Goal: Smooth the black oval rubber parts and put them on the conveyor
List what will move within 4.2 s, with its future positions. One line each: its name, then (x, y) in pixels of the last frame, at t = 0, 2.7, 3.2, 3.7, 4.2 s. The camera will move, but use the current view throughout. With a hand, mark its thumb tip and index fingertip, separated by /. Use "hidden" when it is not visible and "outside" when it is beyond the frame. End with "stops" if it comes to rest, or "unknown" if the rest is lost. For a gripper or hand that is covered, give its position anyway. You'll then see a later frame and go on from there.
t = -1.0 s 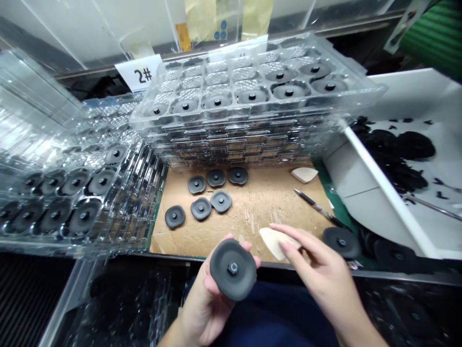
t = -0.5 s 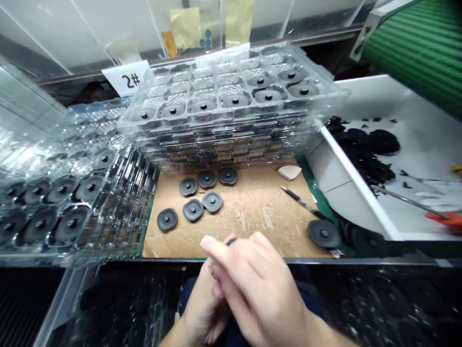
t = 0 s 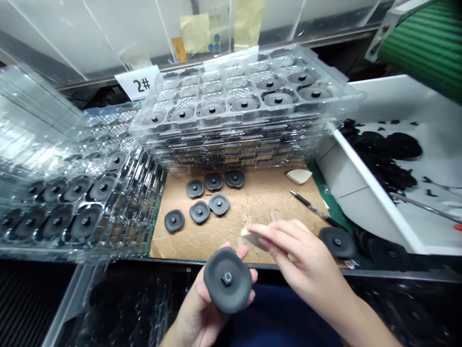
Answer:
black oval rubber part: (227, 280) (223, 261) (222, 267) (242, 283) (237, 294)
cream wedge sponge: (254, 239) (276, 311) (231, 299) (245, 258) (240, 244)
left hand: (203, 286)/(223, 245) (218, 283)/(215, 235) (219, 279)/(222, 242) (224, 293)/(236, 248) (222, 300)/(245, 253)
right hand: (267, 245)/(247, 237) (278, 300)/(262, 293) (231, 286)/(209, 284) (267, 275)/(241, 256) (253, 244)/(231, 242)

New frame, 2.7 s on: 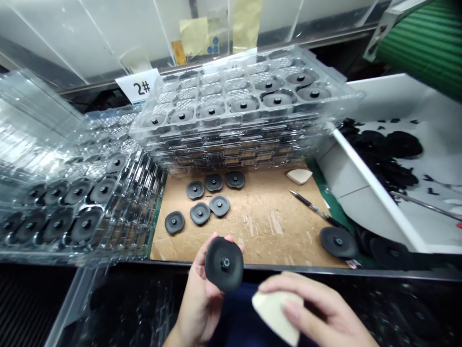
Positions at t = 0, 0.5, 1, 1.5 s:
black oval rubber part: (224, 264) (223, 270) (243, 286) (238, 297)
cream wedge sponge: (278, 314) (232, 303) (246, 261) (240, 246)
left hand: (219, 287)/(216, 238) (220, 282)/(223, 244) (225, 296)/(237, 250) (223, 304)/(246, 255)
right hand: (280, 303)/(264, 296) (232, 289)/(210, 287) (268, 277)/(242, 259) (253, 247)/(231, 245)

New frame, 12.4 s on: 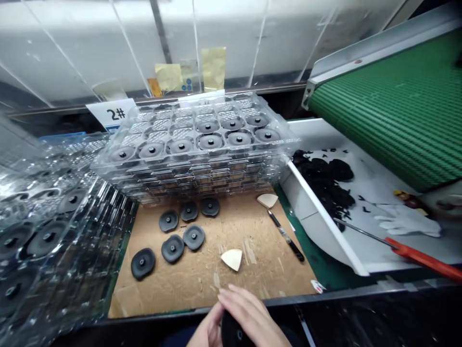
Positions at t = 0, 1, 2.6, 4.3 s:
black oval rubber part: (237, 331) (212, 286) outside outside
cream wedge sponge: (232, 258) (226, 275) (225, 304) (222, 308)
left hand: (227, 345)/(234, 297) (204, 293)/(209, 262) outside/(213, 301) outside/(223, 317)
right hand: outside/(222, 300) (232, 278)/(221, 265) (235, 314)/(214, 300) (236, 321)/(211, 319)

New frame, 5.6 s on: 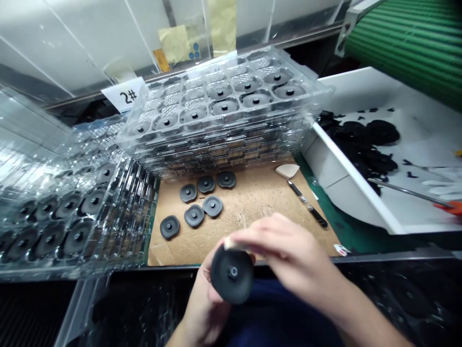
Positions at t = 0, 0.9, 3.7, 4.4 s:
black oval rubber part: hidden (232, 257) hidden (230, 270)
cream wedge sponge: (232, 242) (234, 274) (240, 227) (257, 223)
right hand: (253, 253)/(230, 254) (265, 273)/(240, 264) (246, 231)/(229, 232) (261, 250)/(276, 272)

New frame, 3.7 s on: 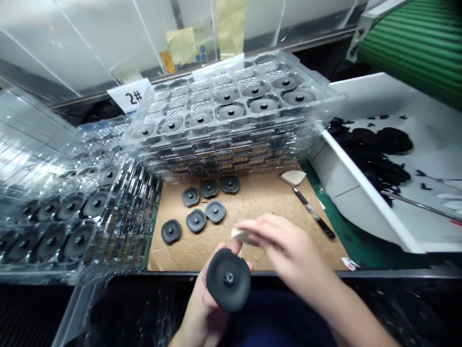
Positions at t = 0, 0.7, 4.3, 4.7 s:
black oval rubber part: hidden (234, 286) (251, 266) (207, 258)
cream wedge sponge: (244, 236) (261, 231) (261, 231) (259, 226)
right hand: (252, 243)/(233, 243) (265, 262)/(281, 286) (268, 265)/(254, 236) (264, 227)/(253, 220)

